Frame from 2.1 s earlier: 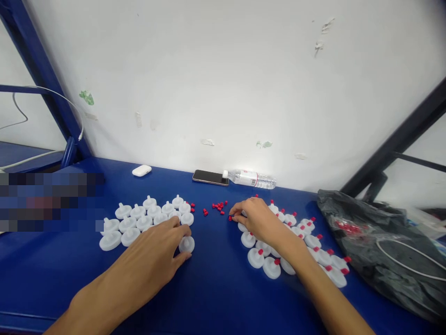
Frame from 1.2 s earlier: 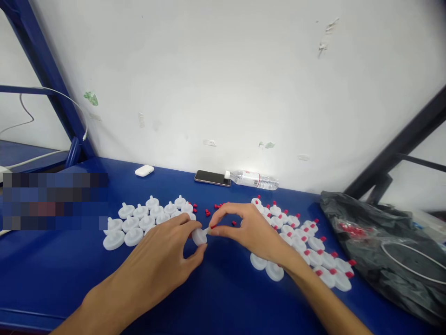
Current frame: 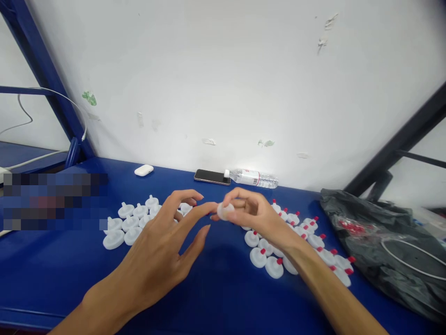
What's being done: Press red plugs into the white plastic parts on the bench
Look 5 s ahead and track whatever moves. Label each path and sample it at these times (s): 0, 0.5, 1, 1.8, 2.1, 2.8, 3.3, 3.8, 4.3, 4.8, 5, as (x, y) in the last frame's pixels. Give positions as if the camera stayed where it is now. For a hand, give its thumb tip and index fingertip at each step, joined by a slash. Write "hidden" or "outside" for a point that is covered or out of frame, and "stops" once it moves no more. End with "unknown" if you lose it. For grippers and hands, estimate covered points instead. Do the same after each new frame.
white plastic part: (225, 211) (234, 245) (240, 261) stops
white plastic part: hidden (188, 217) (199, 234) (207, 237) (205, 233) (215, 229) (228, 205) (233, 236) (238, 241) stops
small red plug: (225, 237) (235, 246) (243, 255) stops
small red plug: hidden hidden (232, 222) (220, 215) (216, 226) (221, 233) hidden hidden hidden (242, 234) (242, 234)
left hand: (201, 227)/(216, 207) (194, 231)/(201, 220) (196, 238)/(206, 218) (200, 244)/(205, 244) (200, 238)/(206, 234) (210, 234)/(219, 218) (183, 222)/(186, 205) (196, 243)/(203, 222) (196, 246)/(202, 247) (196, 244)/(205, 242) (194, 239)/(205, 237)
right hand: (222, 216)/(221, 209) (229, 234)/(227, 234) (234, 221)/(235, 223) (224, 218)/(215, 215) (214, 231)/(212, 229) (219, 243)/(202, 209) (226, 204)/(225, 205) (232, 226)/(234, 235) (223, 210)/(229, 225) (230, 219)/(228, 223) (228, 214)/(229, 221)

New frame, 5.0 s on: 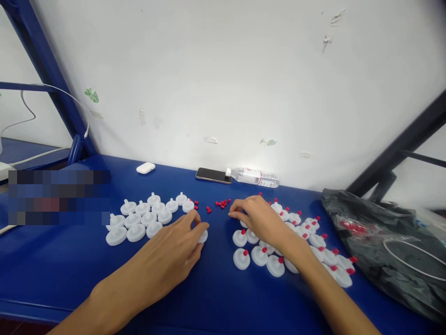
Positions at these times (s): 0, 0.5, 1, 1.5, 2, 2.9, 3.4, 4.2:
white plastic part: (202, 236) (203, 237) (206, 228) (220, 233) (236, 211) (235, 227) stops
white plastic part: hidden hidden hidden hidden hidden hidden (200, 234) (208, 224)
small red plug: (229, 214) (218, 222) (217, 226) (218, 246) (226, 236) (238, 221) stops
small red plug: hidden hidden hidden hidden hidden hidden (228, 203) (216, 226)
left hand: (196, 236)/(206, 234) (204, 238)/(208, 237) (210, 234)/(217, 200) (209, 235)/(227, 221) (178, 214)/(178, 203) (189, 222)/(195, 220) (193, 237)/(198, 237) (210, 231)/(222, 203)
right hand: (230, 213)/(230, 219) (213, 226)/(213, 226) (216, 229)/(212, 227) (213, 261)/(195, 224) (227, 199)/(230, 208) (232, 201)/(231, 219) (232, 206)/(225, 206) (214, 234)/(209, 206)

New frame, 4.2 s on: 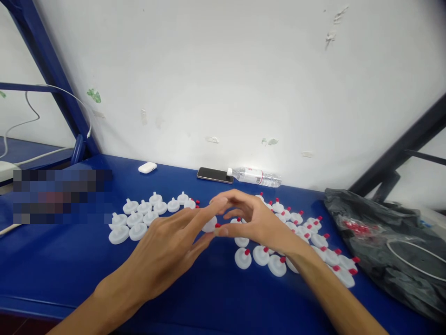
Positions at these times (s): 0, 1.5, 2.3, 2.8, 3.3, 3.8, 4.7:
white plastic part: (210, 223) (237, 210) hidden hidden (240, 209) (240, 209) hidden
white plastic part: hidden (164, 231) (185, 229) (185, 228) hidden hidden hidden
left hand: (211, 230)/(223, 203) (163, 216)/(165, 222) (183, 231)/(185, 231) (184, 238)/(203, 220) (182, 236)/(197, 223) (189, 239)/(206, 234) (191, 238)/(205, 236)
right hand: (216, 233)/(210, 205) (234, 201)/(230, 199) (228, 208)/(224, 215) (220, 225)/(215, 221) (239, 208)/(231, 210) (243, 217)/(237, 220) (232, 209)/(232, 213)

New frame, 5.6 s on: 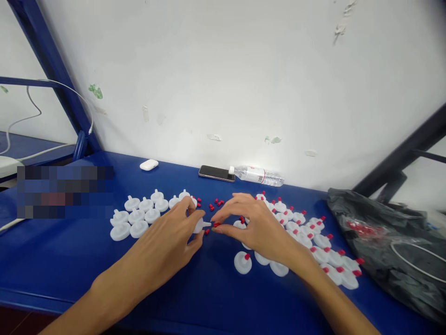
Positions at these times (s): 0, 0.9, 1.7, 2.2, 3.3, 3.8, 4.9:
white plastic part: (198, 225) (212, 225) (236, 198) (228, 233) (228, 246) stops
white plastic part: (191, 203) (191, 203) (191, 203) (190, 202) (194, 224) (198, 221) (209, 219)
small red plug: (216, 224) (229, 228) hidden hidden (231, 239) stops
left hand: (197, 228)/(200, 226) (215, 233)/(222, 207) (202, 232)/(206, 218) (190, 230)/(202, 213) (189, 228)/(194, 222) (194, 221)/(204, 211) (212, 226)/(213, 209)
right hand: (214, 230)/(212, 224) (224, 242)/(221, 210) (229, 206)/(225, 192) (223, 226)/(223, 229) (243, 210)/(240, 219) (225, 210)/(219, 211) (223, 214)/(213, 200)

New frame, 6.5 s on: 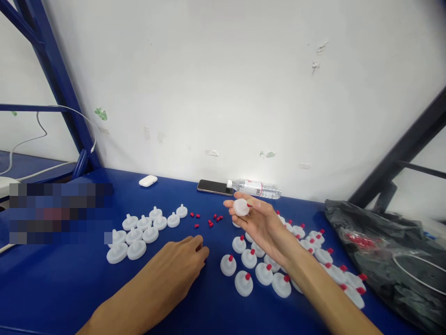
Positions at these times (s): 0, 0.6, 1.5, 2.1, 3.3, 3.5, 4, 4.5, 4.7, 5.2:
white plastic part: (241, 207) (244, 208) (232, 231) stops
white plastic part: (173, 221) (173, 221) (173, 221) (173, 221) (173, 221) (174, 222) (178, 225) (199, 263) (198, 263) (207, 249)
small red plug: (207, 250) (207, 250) (207, 250) hidden hidden hidden hidden hidden (197, 254) hidden
right hand: (248, 198)/(235, 195) (243, 196)/(239, 207) (233, 218)/(228, 222) (228, 221)/(223, 226) (230, 221)/(224, 227) (230, 221)/(224, 229) (230, 222)/(224, 229) (227, 223)/(222, 228) (227, 224)/(222, 229) (218, 238)/(204, 221)

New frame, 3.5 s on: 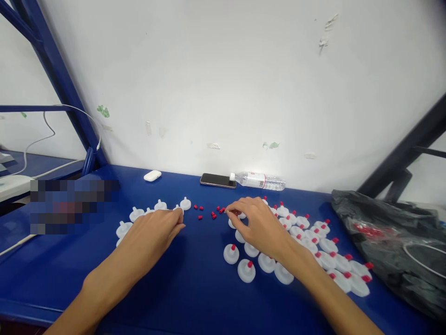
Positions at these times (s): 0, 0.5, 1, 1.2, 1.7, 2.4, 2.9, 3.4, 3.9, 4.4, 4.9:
white plastic part: (178, 214) (181, 217) (202, 252) (201, 252) (209, 238) (221, 217) (228, 208) (227, 233) stops
white plastic part: (185, 204) (185, 204) (185, 204) (185, 204) (185, 204) (185, 204) (185, 204) (185, 204) (183, 204) (185, 194) (198, 212)
small red plug: hidden hidden hidden (200, 243) hidden hidden hidden hidden (229, 227) stops
small red plug: hidden hidden hidden hidden hidden hidden hidden hidden (222, 209) (216, 210) (213, 196)
left hand: (178, 222)/(176, 228) (174, 219)/(180, 219) (204, 238)/(207, 243) (203, 243)/(204, 250) (212, 235)/(216, 231) (209, 231)/(213, 227) (165, 204)/(166, 201) (181, 217)/(189, 204) (184, 211)/(192, 196) (181, 198)/(194, 190) (200, 219)/(206, 206)
right hand: (232, 212)/(226, 219) (231, 212)/(226, 219) (228, 214)/(223, 219) (228, 215)/(224, 220) (217, 227)/(204, 212) (213, 237)/(209, 206) (218, 213)/(220, 207) (221, 222)/(220, 230) (229, 202)/(224, 204) (224, 210)/(218, 212) (212, 198)/(207, 197)

